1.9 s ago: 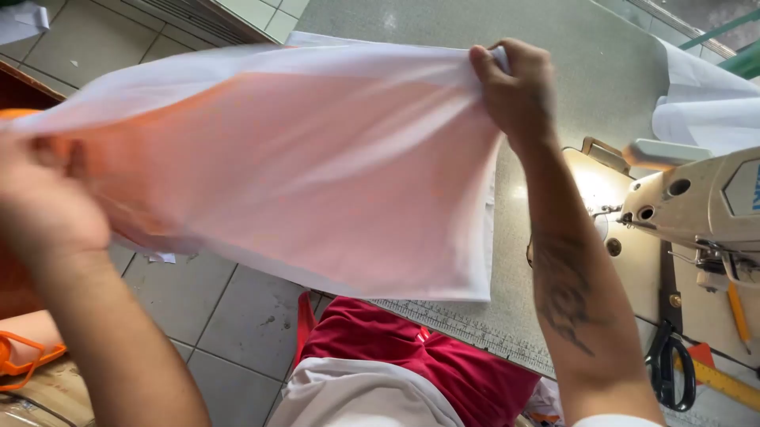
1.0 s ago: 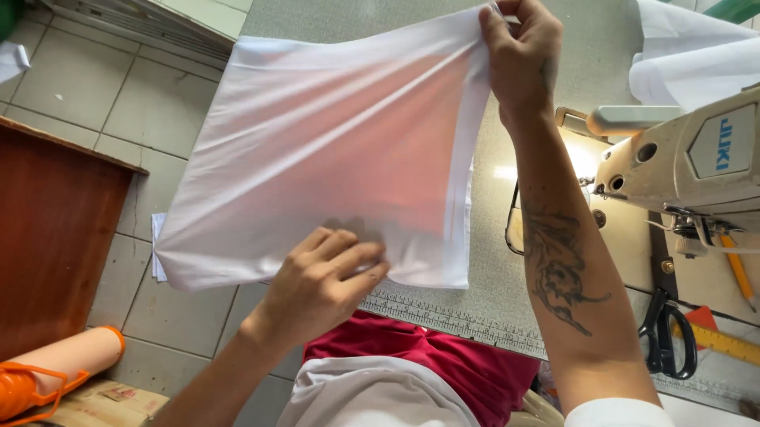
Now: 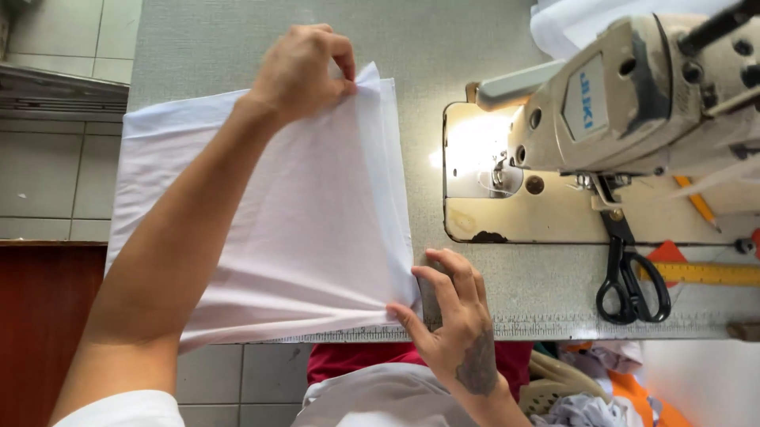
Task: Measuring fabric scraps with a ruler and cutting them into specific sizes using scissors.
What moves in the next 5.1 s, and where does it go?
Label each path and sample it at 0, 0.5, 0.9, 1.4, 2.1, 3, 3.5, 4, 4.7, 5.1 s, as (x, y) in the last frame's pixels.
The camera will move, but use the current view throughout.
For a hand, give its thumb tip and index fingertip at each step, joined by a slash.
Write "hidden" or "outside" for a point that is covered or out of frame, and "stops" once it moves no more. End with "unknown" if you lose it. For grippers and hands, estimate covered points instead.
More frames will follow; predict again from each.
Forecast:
folded white fabric: (267, 213) (271, 231) (269, 237) (264, 240) (297, 197) (323, 187) (282, 200) (254, 209) (252, 206) (257, 204)
left hand: (348, 88)/(348, 81) (345, 92)/(354, 78) (344, 89)/(352, 80) (347, 146)/(347, 144) unknown
right hand: (391, 304)/(416, 272) (392, 344)/(404, 346) (362, 384)/(351, 370) (370, 371)/(363, 374) (476, 279)/(480, 271) (453, 278)/(466, 280) (433, 234)/(438, 230) (414, 252)/(413, 236) (373, 206)/(382, 177) (353, 179)/(354, 182)

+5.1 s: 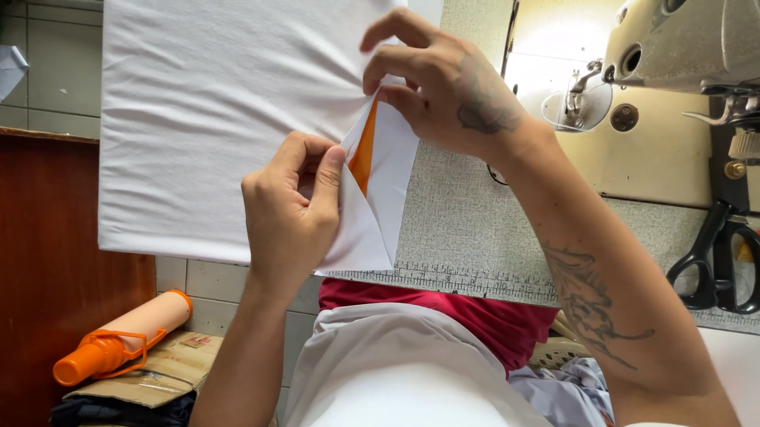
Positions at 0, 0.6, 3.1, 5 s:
folded white fabric: (255, 113) (249, 106) (311, 88) (311, 88)
left hand: (335, 150)/(335, 168) (355, 156)/(351, 174) unknown
right hand: (372, 90)/(372, 93) (394, 84)/(384, 90) (476, 216)/(477, 211) (507, 248)/(503, 232)

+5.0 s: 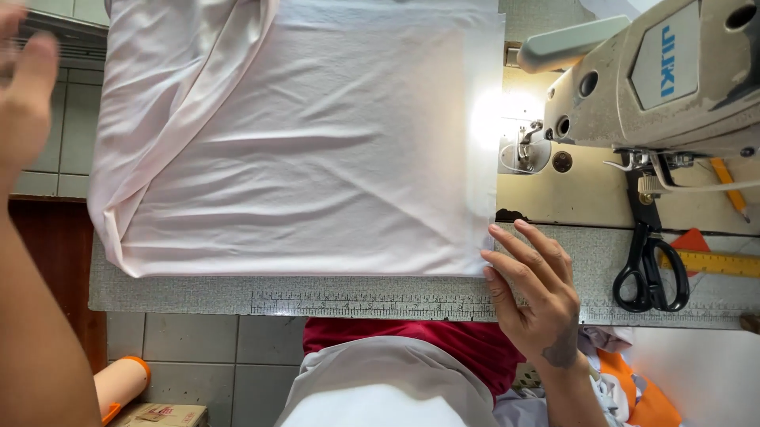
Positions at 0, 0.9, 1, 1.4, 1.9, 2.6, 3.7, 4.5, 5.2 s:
yellow ruler: (715, 263) (715, 263) (715, 263) (715, 263) (715, 263) (715, 263) (715, 263) outside (482, 338)
right hand: (488, 269)/(483, 256) (645, 311)/(665, 292) (632, 311)/(661, 288) (630, 300)/(658, 280) (559, 299)/(570, 276) (446, 312)/(451, 269) (574, 305)/(578, 284) outside/(756, 234) (534, 379)/(527, 340)

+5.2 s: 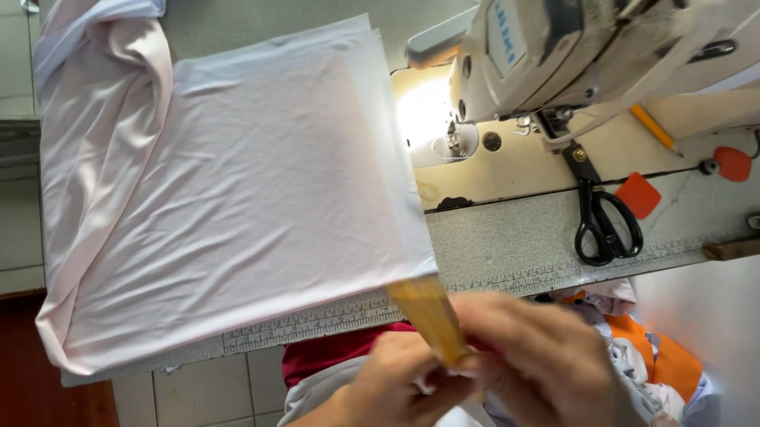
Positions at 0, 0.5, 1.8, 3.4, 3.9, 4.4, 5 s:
yellow ruler: (430, 320) (254, 280) (344, 192) (361, 187) stops
orange tailor's chalk: (638, 196) (636, 191) (644, 184) hidden hidden hidden (462, 377)
left hand: (468, 375)/(465, 369) (262, 289)/(261, 246) (356, 220)/(333, 123) (369, 222)/(340, 133) stops
right hand: (478, 347)/(468, 312) (618, 201)/(635, 169) (647, 197)/(657, 173) unknown

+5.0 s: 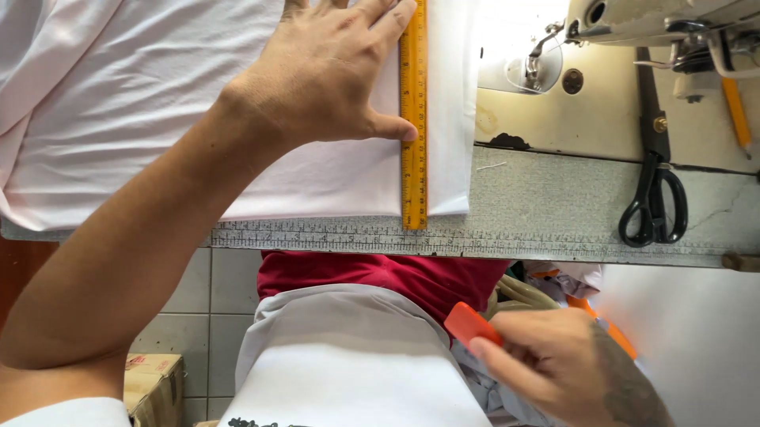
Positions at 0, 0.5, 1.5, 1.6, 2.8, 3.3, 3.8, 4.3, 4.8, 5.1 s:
yellow ruler: (413, 95) (404, 58) (405, 78) (405, 77) (372, 26) (180, 180) (172, 184) (256, 207) (163, 114) (150, 59)
orange tailor's chalk: (471, 326) (443, 321) (489, 310) (498, 308) (502, 196) (526, 233) (509, 240) (508, 206) (551, 202) hidden
left hand: (414, 139)/(411, 1) (426, 92)/(374, 117) (437, 113)/(379, 126) (436, 112)/(380, 125) (379, 106)/(361, 112) (217, 178)/(235, 142) (163, 179)/(192, 164) (218, 199)/(216, 178) (10, 111)/(37, 116) (57, 93)/(41, 62)
right hand: (477, 345)/(527, 367) (414, 319)/(417, 307) (455, 299)/(452, 299) (459, 292)/(457, 290) (454, 190)/(466, 196) (476, 204)/(489, 207) (469, 211)/(479, 214) (463, 173)/(474, 172) (509, 161)/(512, 160) (513, 161)/(502, 158)

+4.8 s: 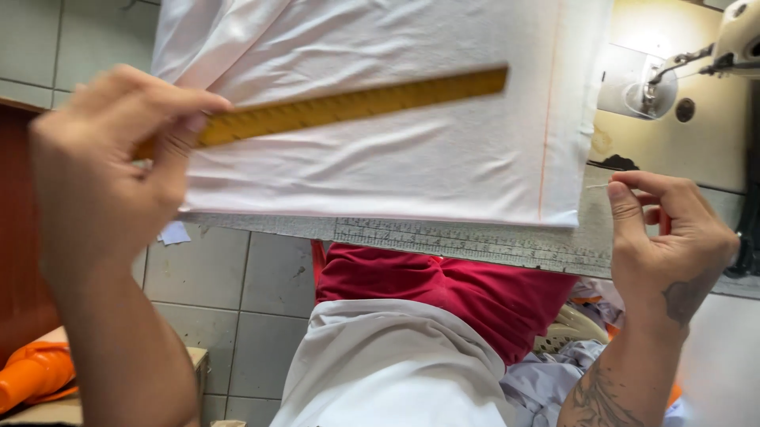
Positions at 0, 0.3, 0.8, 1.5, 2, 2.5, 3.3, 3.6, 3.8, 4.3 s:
yellow ruler: (321, 110) (299, 60) (313, 67) (339, 90) (325, 71) (403, 185) (429, 207) (432, 204) (426, 205) (402, 203)
orange tailor's chalk: (664, 222) hidden hidden hidden hidden outside (699, 257) (697, 270) (615, 264) (422, 233)
left hand: (202, 98)/(222, 103) (221, 85)/(214, 56) (259, 109)/(232, 63) (283, 137)/(258, 85) (237, 120)/(232, 78) (311, 199)/(337, 178) (353, 208)/(377, 187) (355, 200)/(379, 186) (359, 201)/(378, 182) (354, 198)/(370, 184)
right hand: (617, 180)/(621, 179) (625, 179)/(615, 176) (567, 148)/(576, 116) (591, 161)/(599, 123) (637, 163)/(639, 136) (722, 266)/(733, 252) (684, 247)/(673, 225) (685, 259)/(683, 240) (606, 251)/(598, 255) (415, 237)/(439, 261)

